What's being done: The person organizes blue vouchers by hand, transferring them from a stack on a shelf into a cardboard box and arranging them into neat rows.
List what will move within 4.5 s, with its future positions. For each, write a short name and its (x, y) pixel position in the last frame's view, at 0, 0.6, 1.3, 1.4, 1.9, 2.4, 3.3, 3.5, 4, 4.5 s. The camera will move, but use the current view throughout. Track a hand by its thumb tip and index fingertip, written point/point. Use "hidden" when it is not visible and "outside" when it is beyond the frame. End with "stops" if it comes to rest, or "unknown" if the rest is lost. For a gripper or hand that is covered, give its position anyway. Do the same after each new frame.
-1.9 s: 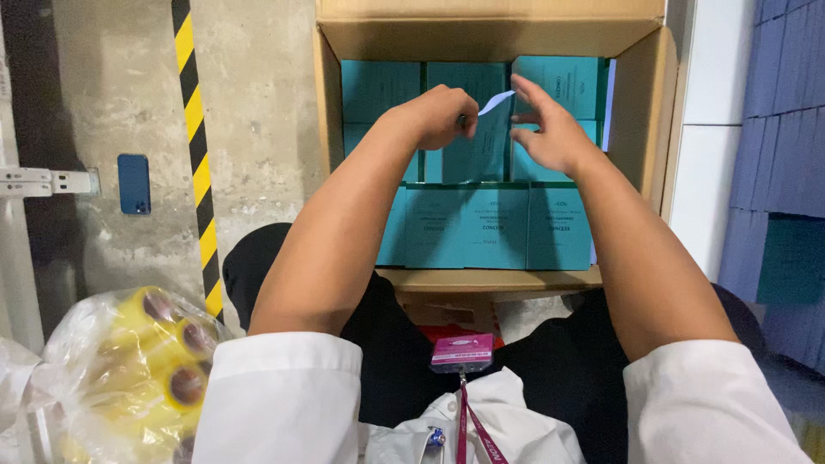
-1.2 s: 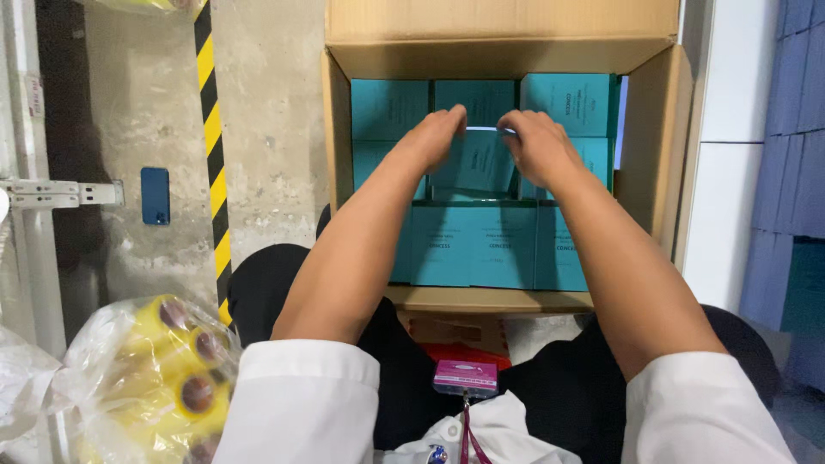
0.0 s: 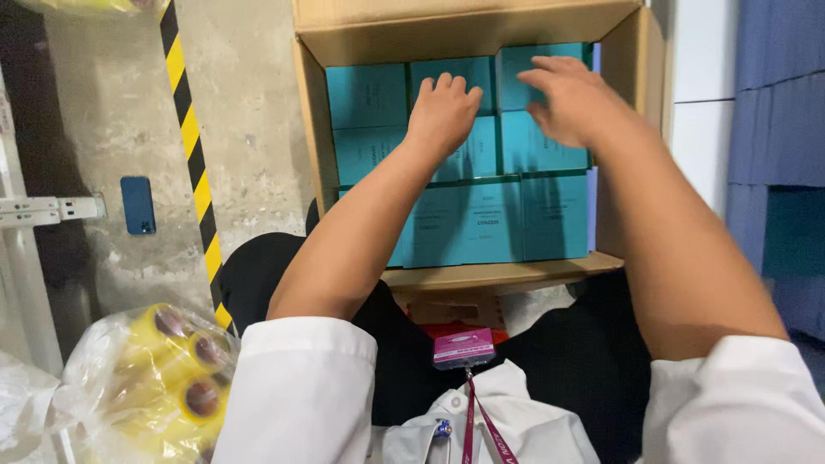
teal voucher booklet: hidden hidden hidden hidden hidden (744, 214) (745, 218) (741, 205) (677, 157) (529, 109)
left hand: (464, 107)/(466, 102) (539, 195)/(545, 192) (709, 262)/(741, 251) (715, 256)/(752, 241) (718, 247)/(747, 228) (710, 251)/(746, 234) (711, 259)/(734, 237) (734, 247)/(739, 228) (654, 222)/(678, 167) (484, 113)/(519, 95)
right hand: (533, 109)/(523, 72) (746, 199)/(762, 151) (768, 302)/(786, 293) (756, 294)/(777, 286) (731, 252)/(751, 243) (745, 250)/(762, 238) (728, 248)/(734, 243) (736, 241)/(738, 239) (683, 181)/(687, 177) (546, 108)/(545, 83)

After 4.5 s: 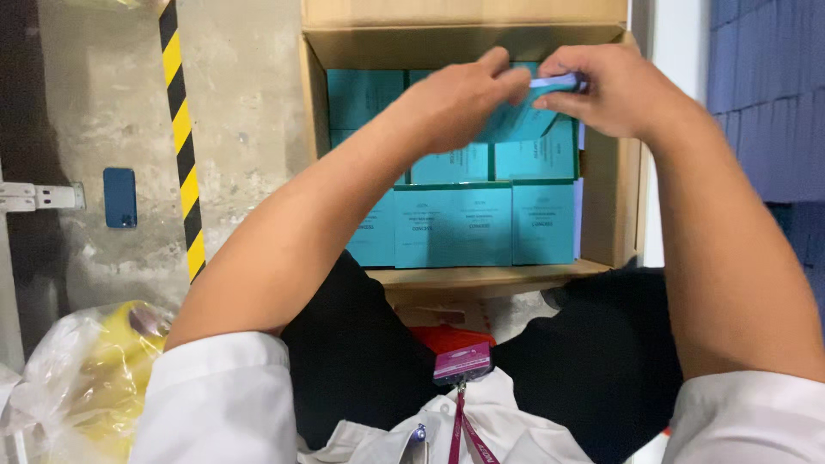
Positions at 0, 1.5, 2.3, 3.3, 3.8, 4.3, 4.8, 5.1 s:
teal voucher booklet: (522, 106) (466, 87) (459, 103) stops
left hand: (477, 108)/(513, 91) (423, 109)/(420, 83) (426, 82)/(420, 74) (562, 254)/(577, 248) (667, 305)/(686, 297) (698, 282)/(713, 259) (682, 273)/(714, 246) (692, 277)/(723, 250)
right hand: (540, 105)/(539, 81) (515, 109)/(508, 82) (547, 105)/(532, 78) (655, 300)/(659, 261) (737, 345)/(748, 310) (725, 299)/(729, 282) (711, 257)/(730, 247) (713, 263)/(722, 254)

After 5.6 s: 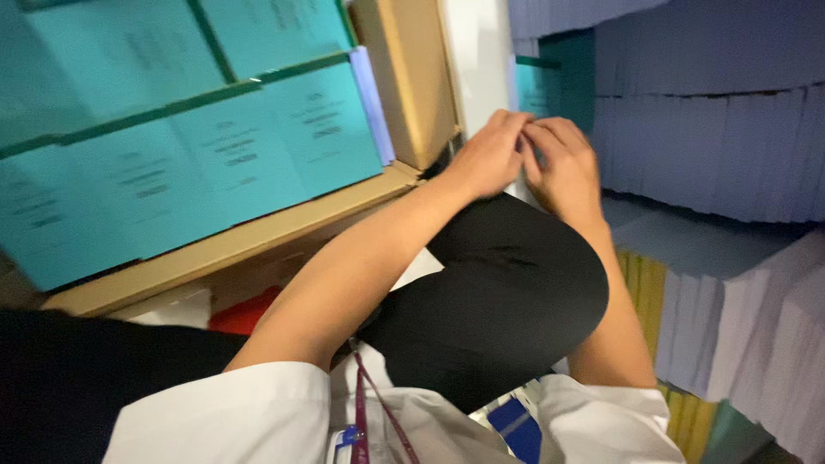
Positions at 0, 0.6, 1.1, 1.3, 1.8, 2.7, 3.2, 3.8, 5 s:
teal voucher booklet: (531, 103) (396, 103) (20, 72) outside (20, 82) (82, 91) (42, 100) stops
left hand: (518, 148)/(530, 114) (357, 110)/(386, 88) outside outside outside (72, 59)/(72, 50) (48, 23)/(37, 2) (57, 2)/outside (523, 136)/(554, 103)
right hand: (524, 141)/(526, 127) (433, 114)/(400, 4) (112, 21)/outside (57, 19)/outside (26, 15)/outside (129, 58)/(86, 25) (58, 6)/outside (348, 26)/outside (550, 151)/(565, 141)

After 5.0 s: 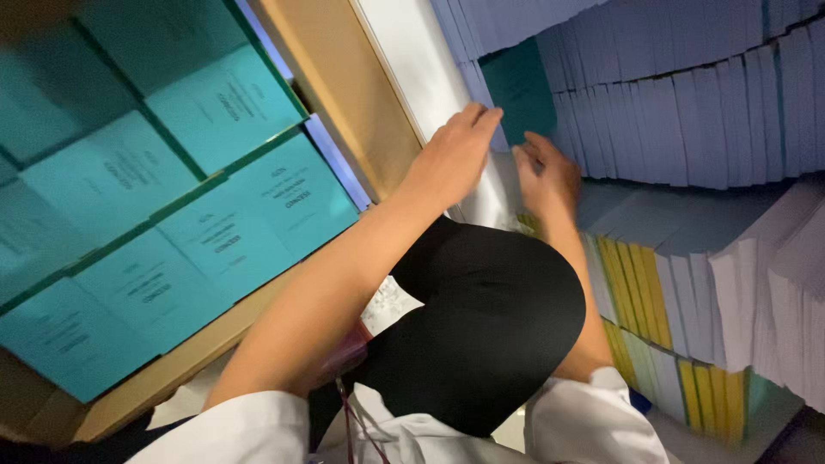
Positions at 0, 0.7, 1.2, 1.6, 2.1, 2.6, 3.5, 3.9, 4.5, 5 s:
teal voucher booklet: (503, 101) (492, 110) (461, 119) (336, 158) (216, 155) (223, 130) (240, 121) (242, 121) (198, 155) (198, 155)
left hand: (477, 149)/(497, 109) (455, 141)/(484, 107) (478, 158)/(480, 133) (353, 179)/(352, 161) (186, 142)/(175, 115) (194, 114)/(187, 85) (210, 126)/(188, 84) (214, 127)/(192, 72) (210, 122)/(201, 90) (428, 213)/(430, 201)
right hand: (516, 151)/(529, 134) (507, 126)/(510, 117) (474, 160)/(472, 147) (388, 158)/(332, 95) (255, 99)/(237, 77) (251, 70)/(231, 69) (283, 90)/(234, 51) (285, 103)/(226, 61) (312, 69)/(291, 2) (496, 193)/(500, 170)

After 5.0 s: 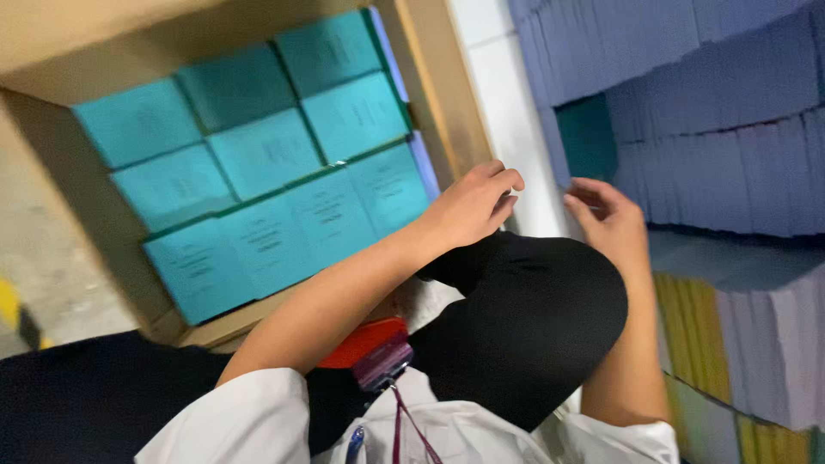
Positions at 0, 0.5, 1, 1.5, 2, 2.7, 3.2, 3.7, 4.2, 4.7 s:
teal voucher booklet: hidden (559, 132) (548, 142) (546, 143) (518, 115) (282, 150) (280, 146) (284, 142) stops
left hand: (512, 201)/(517, 191) (547, 182)/(561, 156) (538, 184)/(555, 158) (544, 177)/(547, 161) (531, 152)/(518, 137) (233, 153)/(247, 145) (237, 140)/(251, 129) (222, 149)/(236, 113) (222, 137)/(210, 104) (224, 145)/(213, 132)
right hand: (568, 199)/(573, 181) (561, 171)/(565, 164) (564, 155)/(564, 152) (542, 174)/(545, 169) (538, 177)/(544, 158) (300, 128)/(290, 103) (293, 113)/(277, 100) (315, 113)/(292, 86) (333, 116)/(306, 75) (345, 126)/(313, 81)

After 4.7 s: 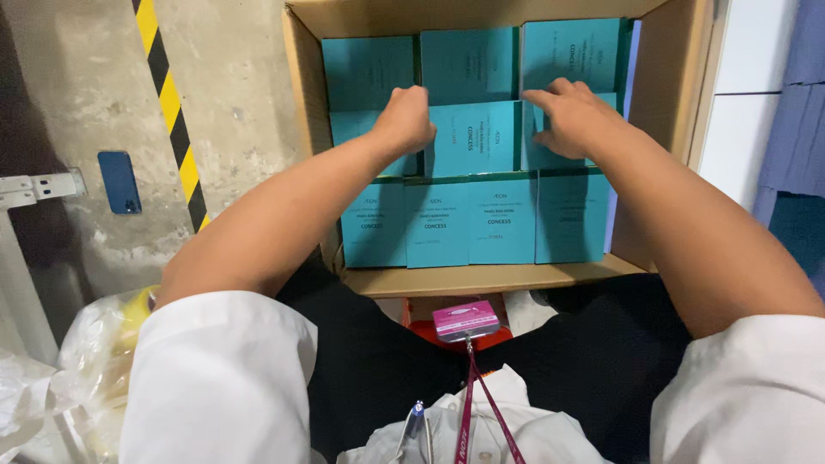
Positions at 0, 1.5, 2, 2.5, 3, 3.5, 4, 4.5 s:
teal voucher booklet: (472, 139) (463, 155) stops
teal voucher booklet: hidden (765, 244) (765, 244) (765, 244) (746, 236) (745, 235) (711, 190) (413, 154)
left hand: (427, 126)/(422, 111) (636, 307)/(647, 295) (725, 289)/(747, 282) (692, 257)/(723, 244) (682, 262)/(733, 242) (726, 259)/(736, 234) (657, 190)/(683, 162) (378, 138)/(411, 131)
right hand: (540, 141)/(528, 91) (746, 406)/(740, 370) (774, 319)/(761, 308) (720, 255)/(739, 250) (721, 259)/(727, 254) (743, 275)/(746, 267) (724, 224)/(749, 198) (450, 133)/(442, 107)

